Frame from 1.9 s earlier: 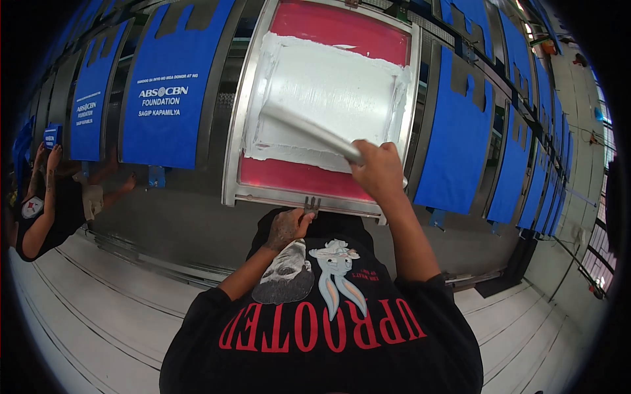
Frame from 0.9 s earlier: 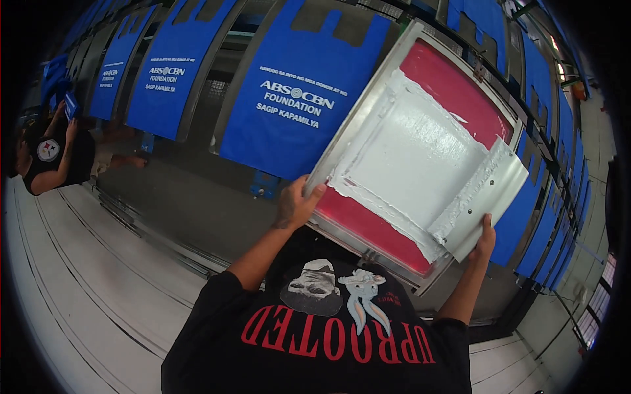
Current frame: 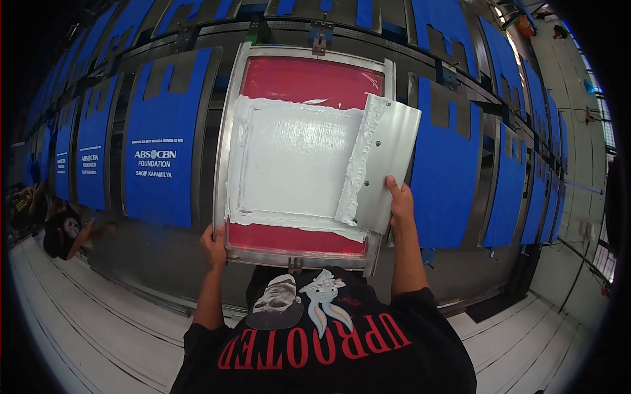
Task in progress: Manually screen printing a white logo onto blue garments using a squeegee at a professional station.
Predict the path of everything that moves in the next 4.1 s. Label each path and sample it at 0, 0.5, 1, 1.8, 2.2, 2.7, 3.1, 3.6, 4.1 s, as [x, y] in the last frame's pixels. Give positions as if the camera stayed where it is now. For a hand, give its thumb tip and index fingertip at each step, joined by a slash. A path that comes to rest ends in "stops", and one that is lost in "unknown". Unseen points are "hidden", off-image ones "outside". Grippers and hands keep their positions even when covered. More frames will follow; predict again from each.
metal squeegee: [381, 164] [326, 133] [287, 184] [301, 226] [303, 170] [314, 133] [305, 183] [300, 223] [317, 112]
left hand: [221, 225]/[221, 222] [288, 278]/[283, 269] [291, 269]/[291, 268] [249, 217]/[250, 217] [249, 165]/[247, 161] [261, 135]/[258, 127] [248, 177]/[249, 173] [244, 213]/[248, 208] [266, 113]/[263, 97]
right hand: [389, 175]/[382, 176] [348, 153]/[352, 142] [336, 199]/[323, 182] [355, 233]/[357, 224] [365, 183]/[366, 174] [365, 153]/[371, 146] [360, 196]/[361, 187] [357, 229]/[356, 220] [367, 132]/[377, 120]

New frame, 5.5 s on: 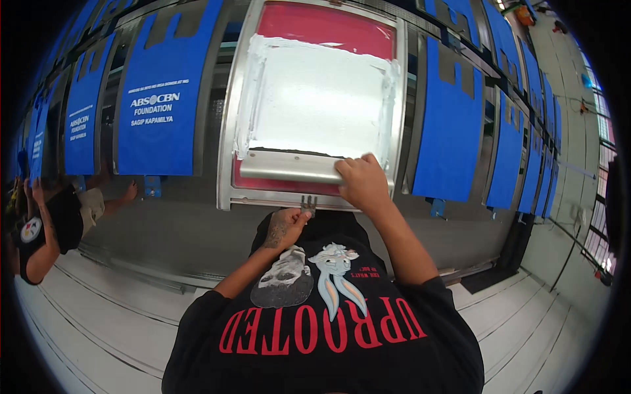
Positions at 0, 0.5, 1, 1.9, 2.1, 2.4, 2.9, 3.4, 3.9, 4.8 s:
aluminum printing screen with red mesh: [317, 98] [320, 101] [390, 119] [436, 132] [432, 129] [441, 128] [422, 129] [438, 127] stops
metal squeegee: [301, 167] [381, 115] [444, 140] [472, 149] [470, 145] [468, 127] [436, 130] [434, 184] [442, 131] [442, 166]
left hand: [309, 213]/[301, 222] [220, 165]/[210, 170] [295, 176]/[286, 180] [357, 184]/[349, 189] [349, 185]/[338, 185] [394, 224]/[388, 216] [410, 227]/[406, 227] [406, 182]/[408, 172] [409, 115]/[409, 115] [401, 156]/[401, 150]
right hand: [343, 177]/[339, 165] [390, 122]/[384, 130] [454, 152]/[445, 152] [478, 158]/[469, 159] [477, 155]/[468, 156] [477, 145]/[472, 139] [460, 150]/[457, 139] [461, 194]/[458, 182] [466, 150]/[471, 144] [470, 175]/[474, 169]

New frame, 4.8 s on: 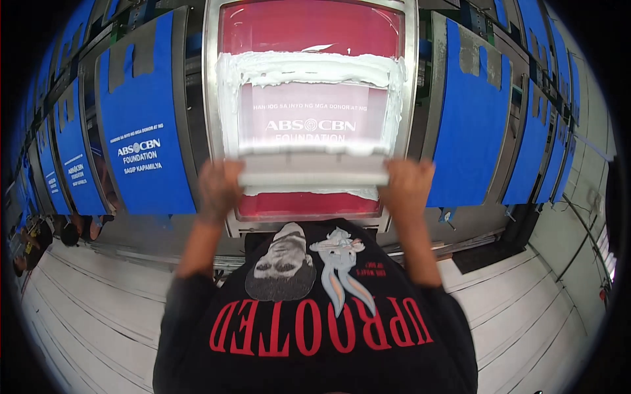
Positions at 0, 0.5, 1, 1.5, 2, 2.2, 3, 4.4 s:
aluminum printing screen with red mesh: [312, 110] [312, 110] [312, 110] [309, 112] [310, 109] [315, 110] [331, 121] [315, 118]
metal squeegee: [314, 170] [319, 73] [311, 54] [301, 47] [301, 194] [311, 167] [422, 130] [406, 119]
left hand: [243, 170]/[241, 163] [258, 87]/[245, 67] [259, 110]/[246, 97] [315, 242]/[305, 253] [319, 235]/[311, 244] [319, 232]/[311, 235] [250, 216]/[246, 219] [225, 210]/[229, 212]
right hand: [384, 172]/[387, 164] [386, 94]/[396, 80] [383, 69]/[392, 51] [346, 60]/[345, 43] [347, 201]/[339, 188] [351, 186]/[351, 173] [440, 145]/[429, 143] [419, 133]/[409, 131]

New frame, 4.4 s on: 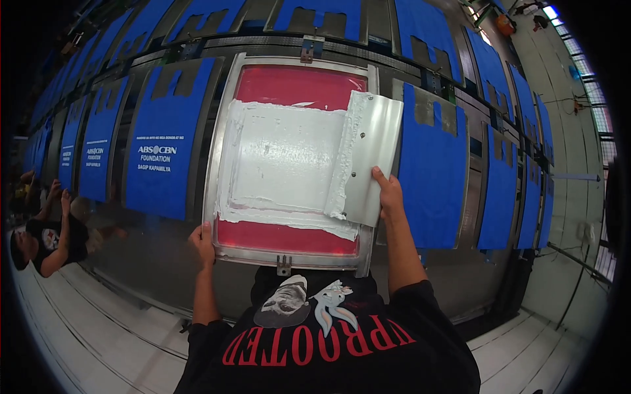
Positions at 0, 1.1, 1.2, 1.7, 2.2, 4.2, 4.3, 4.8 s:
metal squeegee: [365, 158] [282, 126] [285, 140] [273, 214] [282, 206] [295, 110] [289, 108] [287, 101]
left hand: [206, 222]/[208, 230] [279, 270]/[277, 267] [280, 268]/[277, 267] [254, 236]/[234, 214] [229, 193]/[232, 191] [252, 123]/[249, 108] [258, 228]/[257, 228] [277, 273]/[272, 284]
right hand: [374, 166]/[369, 170] [315, 142]/[312, 131] [317, 152]/[310, 142] [313, 227]/[301, 211] [336, 220]/[337, 210] [341, 121]/[352, 109] [326, 117]/[335, 101] [319, 114]/[321, 100]

